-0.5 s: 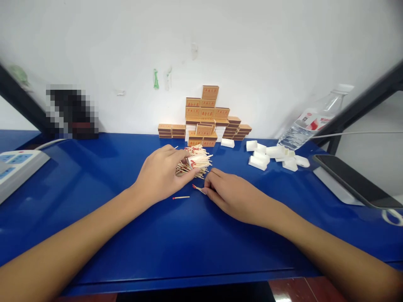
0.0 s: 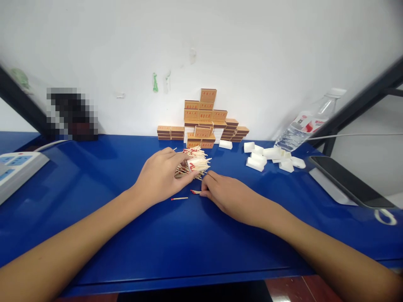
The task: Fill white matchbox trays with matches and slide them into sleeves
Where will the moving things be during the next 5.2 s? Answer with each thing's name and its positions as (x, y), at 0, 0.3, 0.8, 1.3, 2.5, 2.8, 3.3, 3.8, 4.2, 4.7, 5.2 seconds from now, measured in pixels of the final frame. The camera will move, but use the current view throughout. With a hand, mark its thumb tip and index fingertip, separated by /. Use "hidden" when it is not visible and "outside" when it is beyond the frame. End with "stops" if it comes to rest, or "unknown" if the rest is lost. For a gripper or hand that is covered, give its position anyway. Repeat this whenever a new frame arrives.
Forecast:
white matchbox tray: (198, 164) (198, 165) (204, 176) (202, 168) (200, 164) (200, 164) (201, 166) (204, 171) (203, 173) stops
small bunch of red-tipped matches: (198, 193) (200, 194) (205, 175) (204, 167) hidden hidden hidden hidden hidden hidden hidden
left hand: (196, 171)/(190, 161) (196, 171)/(190, 161) (202, 185)/(199, 173) (200, 174)/(195, 163) (201, 172)/(193, 160) (202, 174)/(194, 162) (202, 175)/(196, 164) (204, 180)/(199, 166) (204, 182)/(201, 170) stops
right hand: (202, 193)/(205, 195) (206, 192)/(211, 197) (212, 173)/(214, 178) (215, 163)/(218, 165) (217, 165)/(210, 164) (214, 166)/(212, 169) (213, 170)/(211, 170) (211, 172)/(209, 172) (210, 176)/(213, 178) (210, 177)/(208, 179) (208, 178)/(208, 179)

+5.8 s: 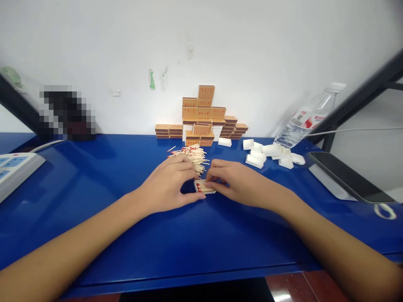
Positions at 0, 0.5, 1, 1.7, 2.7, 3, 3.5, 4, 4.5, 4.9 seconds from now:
white matchbox tray: (205, 186) (204, 189) (205, 188) (206, 188) (204, 189) (204, 188) (194, 163) (190, 167) (189, 155) (190, 155)
single red-tipped match: (179, 197) (179, 197) (179, 197) (179, 197) (179, 197) (179, 197) (179, 197) (188, 190) hidden hidden
left hand: (207, 197)/(198, 184) (205, 197)/(198, 186) (205, 197)/(197, 187) (205, 198)/(198, 187) (204, 197)/(197, 187) (204, 197)/(197, 187) (193, 171)/(188, 161) (190, 174)/(184, 164) (188, 163)/(180, 155) (186, 160)/(178, 155)
right hand: (209, 184)/(209, 187) (206, 187)/(204, 189) (203, 188)/(205, 191) (208, 183)/(209, 187) (207, 187)/(207, 191) (207, 186)/(211, 188) (213, 160)/(216, 165) (195, 187)/(198, 189) (208, 163)/(209, 165) (194, 177)/(197, 176)

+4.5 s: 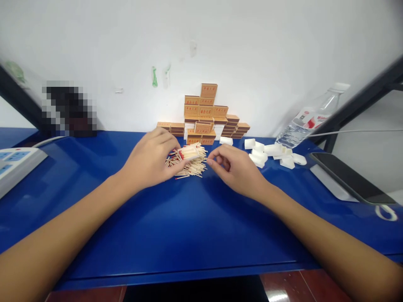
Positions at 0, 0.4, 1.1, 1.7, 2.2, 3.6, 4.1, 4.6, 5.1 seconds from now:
white matchbox tray: (191, 153) (191, 152) (193, 159) (195, 164) (201, 176) (204, 173) (203, 172) (203, 173) (208, 186)
small bunch of red-tipped matches: hidden (198, 171) (206, 175) (209, 177) (214, 161) (205, 169) (205, 168) (203, 173) hidden
left hand: (189, 160)/(181, 152) (187, 158)/(180, 152) (191, 166)/(185, 157) (195, 170)/(187, 163) (200, 183)/(195, 174) (204, 182)/(197, 173) (204, 180)/(197, 171) (204, 180)/(198, 170) (208, 195)/(202, 186)
right hand: (209, 161)/(210, 163) (194, 174)/(197, 174) (207, 177)/(215, 179) (209, 177)/(222, 180) (216, 163)/(227, 168) (210, 166)/(219, 174) (212, 167)/(222, 176) (210, 171)/(223, 177) (208, 183)/(216, 182)

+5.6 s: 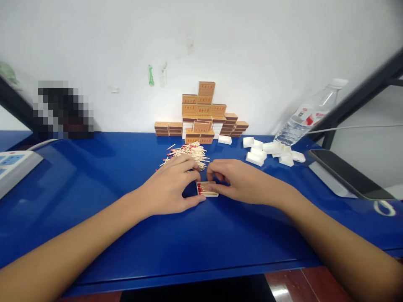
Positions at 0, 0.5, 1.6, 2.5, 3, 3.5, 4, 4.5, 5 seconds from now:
white matchbox tray: (207, 189) (207, 189) (206, 190) (190, 159) (197, 174) (198, 179) stops
small bunch of red-tipped matches: hidden hidden hidden (201, 166) (209, 154) (199, 175) (200, 178) stops
left hand: (206, 198)/(200, 187) (205, 197)/(201, 187) (205, 197)/(200, 187) (185, 166)/(182, 156) (195, 180)/(191, 171) (197, 187)/(193, 178) (198, 190)/(194, 176) stops
right hand: (207, 186)/(215, 186) (206, 187)/(215, 186) (208, 180)/(214, 180) (201, 167)/(207, 168) (212, 156)/(216, 159) (203, 176)/(208, 179) (207, 174)/(216, 179) (208, 176)/(212, 180) (208, 176)/(209, 179)

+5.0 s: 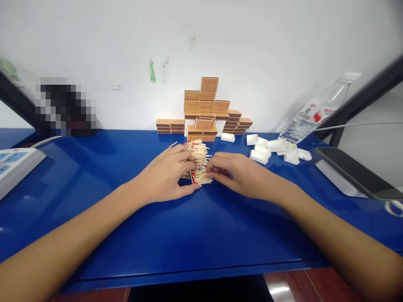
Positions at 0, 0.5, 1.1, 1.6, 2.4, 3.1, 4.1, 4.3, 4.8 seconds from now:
small bunch of red-tipped matches: (200, 177) (198, 179) (199, 182) (196, 183) (197, 186) hidden hidden hidden hidden
left hand: (200, 186)/(197, 175) (200, 186)/(196, 176) (200, 184)/(197, 178) (200, 185)/(197, 178) (198, 189)/(196, 176) (199, 186)/(196, 175) (200, 186)/(194, 177) (201, 186)/(195, 178) (201, 187)/(192, 182)
right hand: (210, 174)/(211, 177) (208, 178)/(208, 181) (204, 188)/(205, 185) (204, 184)/(204, 186) (202, 185)/(202, 187) (209, 178)/(209, 182) (212, 180)/(212, 182) (207, 181)/(205, 184) (204, 185)/(200, 189)

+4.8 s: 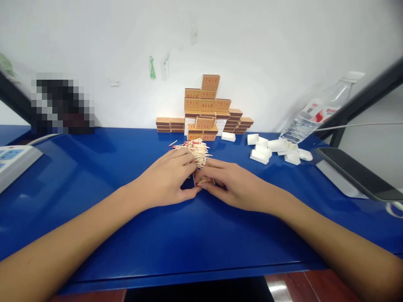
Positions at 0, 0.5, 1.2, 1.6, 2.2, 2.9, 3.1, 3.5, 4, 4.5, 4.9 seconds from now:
right hand: (205, 183)/(201, 188) (208, 184)/(199, 190) (209, 179)/(213, 182) (209, 176)/(204, 177) (212, 168)/(206, 170) (217, 162)/(204, 167) (213, 163)/(203, 165) (209, 169)/(206, 174) (206, 179)/(203, 181) (203, 182)/(205, 185) (206, 182)/(205, 184)

